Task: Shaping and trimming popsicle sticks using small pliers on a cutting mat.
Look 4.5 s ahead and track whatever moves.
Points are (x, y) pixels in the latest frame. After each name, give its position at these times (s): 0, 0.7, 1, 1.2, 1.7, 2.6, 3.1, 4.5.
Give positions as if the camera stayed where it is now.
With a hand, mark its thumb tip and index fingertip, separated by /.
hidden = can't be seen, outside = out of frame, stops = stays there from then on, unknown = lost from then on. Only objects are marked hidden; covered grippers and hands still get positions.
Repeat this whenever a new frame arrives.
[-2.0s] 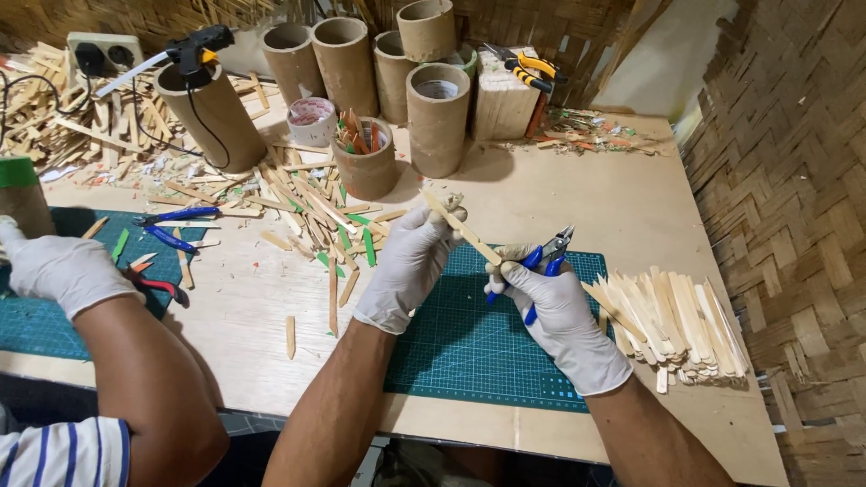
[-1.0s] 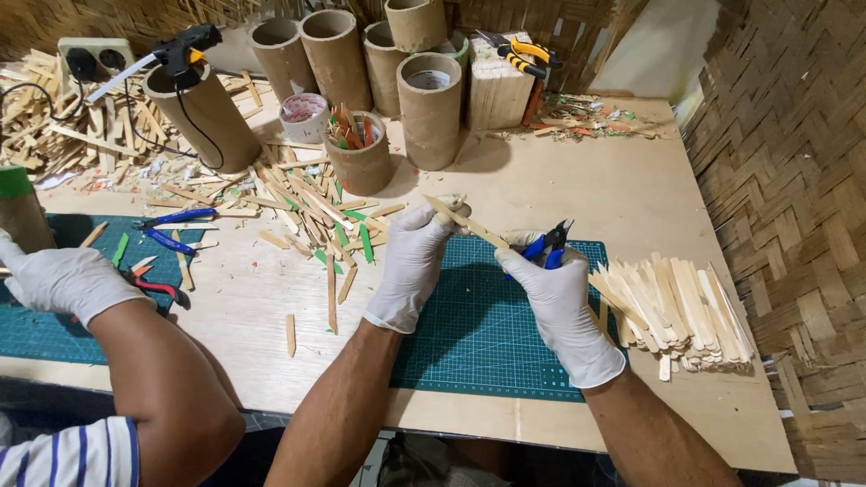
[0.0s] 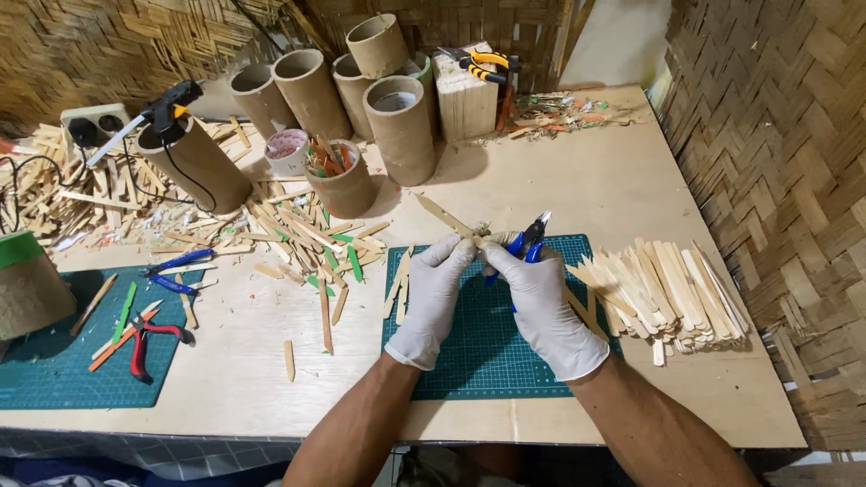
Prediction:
notched wooden popsicle stick: (453, 222) (489, 243) (500, 243) (507, 239) (501, 237) (472, 217) stops
blue-handled cutting pliers: (526, 246) (541, 232) (540, 234) (557, 227) (551, 227) (497, 262) stops
left hand: (489, 240)/(488, 233) (499, 267)/(499, 255) (497, 262)/(502, 253) (498, 263)/(500, 250) (490, 259)/(501, 264) (469, 237)/(471, 254) (466, 243)/(469, 259) (462, 247)/(473, 254)
right hand: (479, 244)/(482, 238) (490, 245)/(500, 233) (497, 243)/(510, 242) (514, 229)/(520, 230) (508, 232)/(512, 234) (482, 276)/(484, 275) (475, 272)/(483, 283) (480, 273)/(497, 296)

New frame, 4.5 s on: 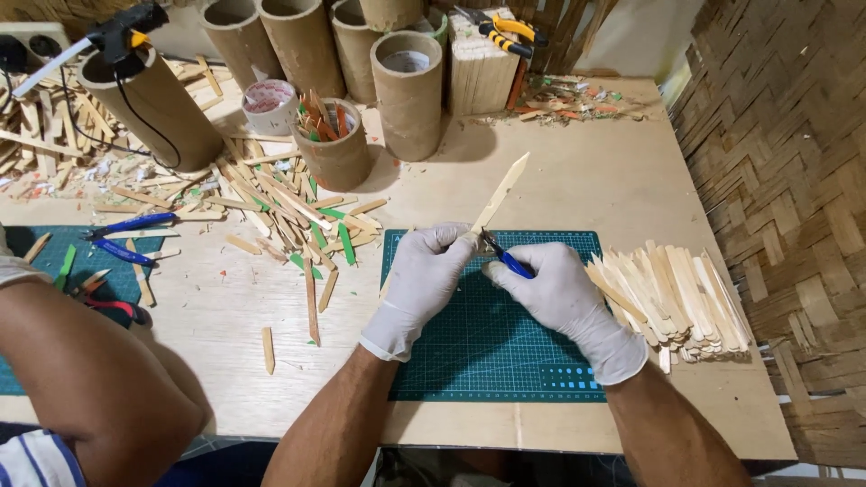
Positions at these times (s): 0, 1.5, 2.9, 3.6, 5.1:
notched wooden popsicle stick: (489, 210) (515, 241) (481, 221) stops
blue-handled cutting pliers: (509, 260) (558, 224) (509, 253) stops
left hand: (478, 236)/(491, 244) (511, 257)/(512, 239) (477, 236)/(484, 230) stops
right hand: (492, 265)/(509, 291) (522, 230)/(536, 237) (491, 260)/(492, 272) (492, 262)/(487, 263) (494, 256)/(491, 264)

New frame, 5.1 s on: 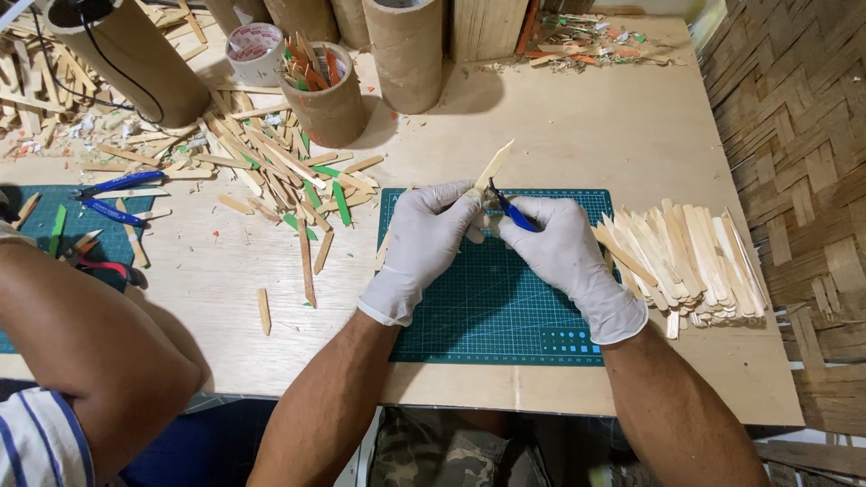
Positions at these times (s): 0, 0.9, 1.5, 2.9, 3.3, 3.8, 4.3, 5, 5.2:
notched wooden popsicle stick: (480, 184) (484, 184) (482, 181) (484, 185) (482, 184) (506, 201) (517, 196) (518, 191) (517, 182)
blue-handled cutting pliers: (513, 212) (550, 194) (513, 209) (515, 214) (513, 212) (555, 182) (572, 177) (578, 176) (590, 175)
left hand: (482, 198)/(484, 184) (486, 192)/(495, 196) (487, 195)/(486, 183) (479, 204)/(480, 185) (480, 198)/(483, 183) (502, 217)/(504, 204) (508, 218)/(509, 190) (498, 216)/(504, 204) (510, 209)/(499, 177)
right hand: (497, 217)/(493, 225) (520, 191)/(528, 178) (488, 215)/(493, 231) (493, 203)/(511, 240) (495, 217)/(509, 240) (519, 184)/(528, 188) (538, 176)/(546, 188) (542, 170)/(548, 181) (552, 162)/(557, 171)

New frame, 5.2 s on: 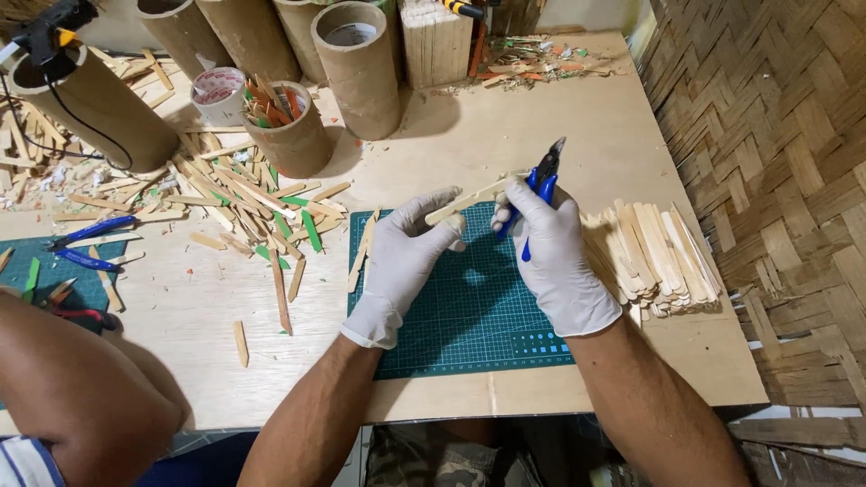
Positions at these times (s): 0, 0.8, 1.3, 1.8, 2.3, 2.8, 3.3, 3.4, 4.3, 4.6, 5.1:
notched wooden popsicle stick: (472, 198) (418, 187) (425, 198) (429, 200) (425, 200) (425, 201) (424, 202) (424, 202) (422, 201) (420, 200) (418, 195)
blue-handled cutting pliers: (539, 185) (495, 203) (479, 229) (482, 230) (481, 229) (482, 230) (482, 230) (481, 231) (480, 231) (479, 231) (519, 196)
left hand: (467, 224)/(456, 195) (418, 189)/(420, 192) (431, 201)/(429, 197) (430, 202)/(430, 195) (428, 196)/(427, 191) (430, 204)/(428, 193) (429, 205)/(427, 196) (429, 203)/(429, 193) (427, 201)/(426, 190) (426, 202)/(428, 192) (416, 200)/(418, 193)
right hand: (503, 176)/(509, 184) (463, 205)/(470, 208) (463, 244)/(462, 244) (471, 244)/(467, 232) (462, 243)/(460, 230) (467, 244)/(467, 222) (468, 247)/(467, 225) (466, 247)/(464, 225) (465, 240)/(468, 249) (462, 240)/(470, 257) (493, 214)/(497, 217)

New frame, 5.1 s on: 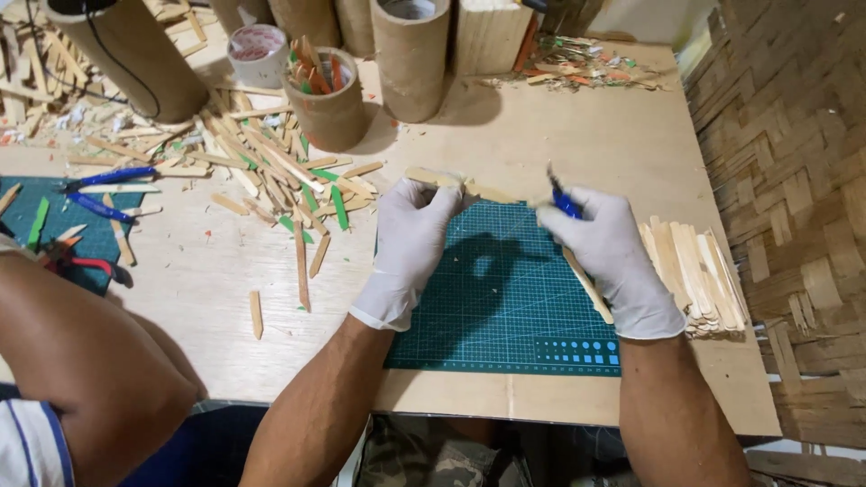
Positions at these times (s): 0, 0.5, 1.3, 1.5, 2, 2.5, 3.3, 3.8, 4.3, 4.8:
notched wooden popsicle stick: (463, 185) (489, 215) (474, 183) (504, 206) (519, 222) (485, 193) (487, 196) (485, 193) (491, 206) (503, 231)
blue-handled cutting pliers: (563, 200) (533, 219) (523, 207) (559, 191) (568, 194) (520, 224) (513, 230) (513, 230) (535, 238) (548, 245)
left hand: (460, 190)/(462, 184) (499, 217)/(502, 213) (495, 195)/(490, 183) (513, 223)/(516, 215) (517, 235)/(523, 233) (484, 204)/(487, 191) (487, 210)/(486, 195) (483, 215)/(483, 194) (482, 218)/(489, 203) (495, 241)/(501, 228)
right hand: (533, 215)/(537, 218) (502, 230)/(503, 220) (490, 212)/(497, 202) (522, 194)/(529, 194) (528, 200)/(540, 206) (506, 237)/(502, 237) (499, 234)/(501, 246) (501, 224)/(502, 242) (521, 260)/(512, 240) (534, 269)/(528, 250)

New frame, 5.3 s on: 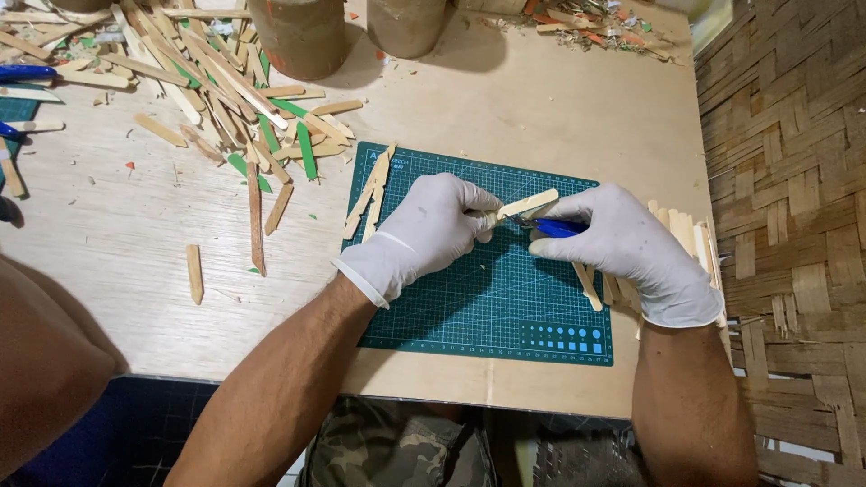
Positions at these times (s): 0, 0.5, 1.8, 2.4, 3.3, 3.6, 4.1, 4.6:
notched wooden popsicle stick: (503, 212) (501, 210) (502, 207) (510, 182) (495, 165) (492, 160) (485, 156) (500, 170)
blue-handled cutting pliers: (549, 226) (547, 224) (599, 184) (597, 178) (566, 196) (567, 193) (559, 215) (581, 199)
left hand: (489, 220)/(501, 206) (487, 222)/(497, 205) (488, 217)/(496, 208) (486, 195)/(492, 149) (548, 183)/(533, 147) (511, 166)/(501, 166) (502, 160)/(493, 174) (515, 184)/(499, 206)
right hand: (536, 254)/(528, 228) (533, 245)/(522, 223) (555, 190)/(558, 194) (554, 181)/(567, 194) (529, 180)/(533, 187) (527, 176)/(534, 189) (535, 191)/(556, 187) (539, 190)/(559, 173)

